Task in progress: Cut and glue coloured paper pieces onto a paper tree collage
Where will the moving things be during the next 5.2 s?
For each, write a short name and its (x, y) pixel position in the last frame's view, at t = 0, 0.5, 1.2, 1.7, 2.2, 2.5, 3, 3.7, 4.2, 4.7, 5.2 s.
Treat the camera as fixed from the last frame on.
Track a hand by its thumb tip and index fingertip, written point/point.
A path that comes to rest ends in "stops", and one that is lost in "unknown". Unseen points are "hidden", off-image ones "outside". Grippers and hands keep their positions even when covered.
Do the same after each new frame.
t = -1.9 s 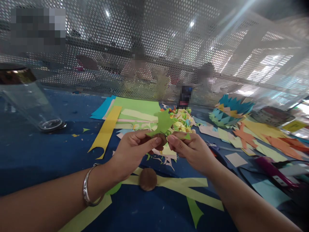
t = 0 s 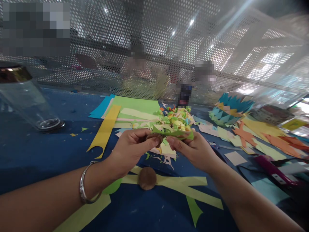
small brown cardboard disc: (155, 139) (155, 139) (155, 140) (156, 141) (155, 142) (155, 143) (153, 143) (154, 144) (154, 144) (155, 144) (148, 161)
spiky green paper scrap: (172, 132) (175, 135) (177, 137) (178, 137) (178, 137) (179, 137) (173, 141) (152, 180) stops
dark red thread snips: (168, 137) (168, 138) (168, 140) (168, 141) (168, 142) (167, 142) (168, 142) (169, 143) (170, 144) (170, 143) (175, 142)
left hand: (161, 140)/(163, 140) (161, 140)/(162, 143) (161, 141)/(161, 147) (161, 143)/(162, 148) (162, 145)/(161, 151) (161, 146)/(161, 152) (159, 150)/(158, 156) (159, 148)/(152, 154) (161, 148)/(150, 155) (160, 149)/(151, 156) (154, 151)/(148, 153)
right hand: (166, 138)/(176, 152) (166, 139)/(175, 152) (166, 141)/(174, 151) (166, 141)/(169, 149) (166, 142)/(167, 146) (165, 143)/(165, 146) (165, 145)/(171, 151) (164, 146)/(178, 155) (163, 145)/(177, 155) (164, 145)/(181, 153) (163, 143)/(178, 147)

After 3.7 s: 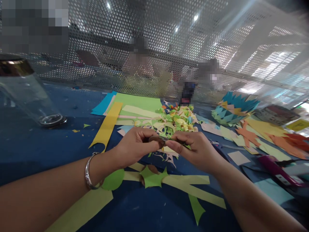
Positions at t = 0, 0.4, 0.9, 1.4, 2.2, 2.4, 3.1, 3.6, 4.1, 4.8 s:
small brown cardboard disc: (156, 141) (157, 142) (157, 142) (150, 158) (147, 158) (147, 158) (147, 158) (147, 158) (147, 158) (145, 162)
spiky green paper scrap: (153, 177) (153, 177) (153, 177) (153, 177) (153, 177) (156, 177) (167, 146) hidden hidden hidden
small green paper circle: hidden hidden hidden (148, 147) (158, 179) stops
dark red thread snips: (172, 140) (173, 141) (173, 140) (178, 140) (175, 145) (174, 147) (174, 149) (173, 151) (174, 154) (171, 155)
left hand: (162, 145)/(155, 152) (163, 145)/(153, 152) (163, 146)/(154, 153) (157, 148)/(150, 151) unknown
right hand: (167, 144)/(180, 153) (166, 143)/(180, 152) (167, 142)/(184, 151) (166, 141)/(181, 145) (168, 143)/(175, 142) (169, 145)/(176, 144) (168, 149)/(174, 147) (167, 149)/(173, 147) (165, 153)/(178, 154) (165, 154)/(178, 156)

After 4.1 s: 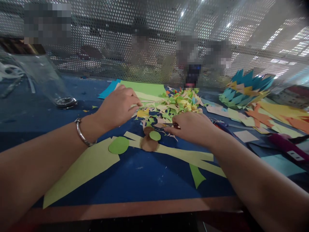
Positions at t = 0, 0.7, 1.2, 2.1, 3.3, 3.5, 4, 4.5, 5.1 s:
small brown cardboard disc: (148, 131) (146, 134) (143, 132) stops
large green paper circle: (118, 145) (118, 145) (118, 145) (144, 122) (153, 119) (153, 120) (153, 118) stops
dark red thread snips: (174, 126) (171, 128) (171, 128) (172, 129) (176, 137) stops
left hand: (139, 106)/(141, 108) (147, 129)/(148, 128) (146, 132)/(146, 127) (145, 121)/(148, 115) (162, 117)/(158, 114) (160, 114)/(159, 116) (164, 126)/(159, 119) (165, 126)/(157, 120) (160, 121)/(157, 118)
right hand: (166, 127)/(178, 129) (165, 128)/(178, 131) (166, 129)/(178, 131) (168, 130)/(178, 131) (162, 119)/(160, 122) (163, 120)/(162, 122) (162, 120)/(163, 123) (162, 120)/(163, 122) (162, 119)/(161, 114)

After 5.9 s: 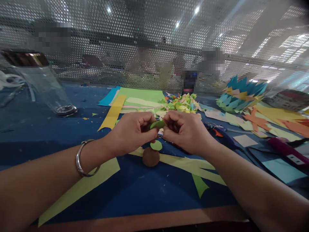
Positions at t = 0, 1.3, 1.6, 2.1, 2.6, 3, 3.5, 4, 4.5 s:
left hand: (157, 132)/(156, 134) (160, 133)/(154, 129) (158, 124)/(152, 122) (159, 122)/(160, 126) (162, 128)/(162, 131) (159, 128)/(161, 132) (159, 132)/(160, 134) (165, 133)/(159, 136) (158, 121)/(163, 125)
right hand: (166, 131)/(169, 131) (166, 126)/(167, 128) (162, 130)/(157, 130) (162, 125)/(163, 127) (161, 125)/(163, 127) (160, 126)/(163, 125) (159, 128)/(162, 127) (156, 130)/(161, 127) (158, 125)/(164, 123)

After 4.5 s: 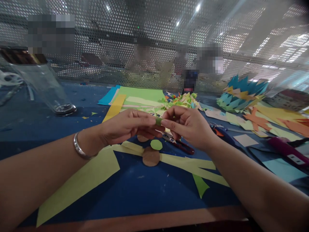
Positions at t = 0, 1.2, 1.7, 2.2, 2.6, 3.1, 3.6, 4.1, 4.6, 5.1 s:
large green paper circle: (158, 121) (158, 121) (151, 116) (156, 124) (154, 115) (152, 111) (155, 117) (155, 118) stops
dark red thread snips: (180, 145) (180, 145) (179, 141) (173, 140) (168, 134) (167, 120) stops
left hand: (159, 120)/(164, 124) (165, 125)/(156, 124) (156, 116)/(150, 118) (163, 129)/(156, 127) (158, 116)/(152, 116) (156, 113)/(148, 114) (162, 120)/(151, 120) (163, 121)/(152, 122) (161, 122)/(152, 122) (161, 123)/(153, 123)
right hand: (159, 125)/(165, 123) (161, 127)/(164, 127) (171, 142)/(177, 142) (169, 131)/(171, 132) (159, 126)/(165, 128) (162, 113)/(165, 125) (158, 122)/(161, 124) (158, 122)/(161, 124) (158, 123)/(162, 125) (158, 123)/(164, 128)

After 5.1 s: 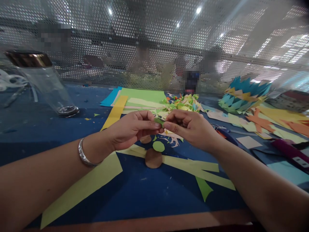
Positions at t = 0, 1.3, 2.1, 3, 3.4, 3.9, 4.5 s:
small green paper circle: (159, 146) (160, 146) (155, 124) (159, 126) stops
large green paper circle: (159, 121) hidden (142, 149) stops
dark red thread snips: (172, 122) (171, 135) (177, 144) stops
left hand: (164, 125)/(156, 124) (159, 144)/(154, 141) (164, 129)/(159, 126) (162, 126)/(162, 131) (165, 131)/(160, 133) (158, 135)/(156, 137) (158, 135)/(156, 135)
right hand: (162, 125)/(167, 129) (169, 138)/(174, 136) (164, 132)/(161, 124) (167, 129)/(168, 132) (165, 130)/(168, 131) (165, 130)/(166, 133) (166, 134)/(169, 135)

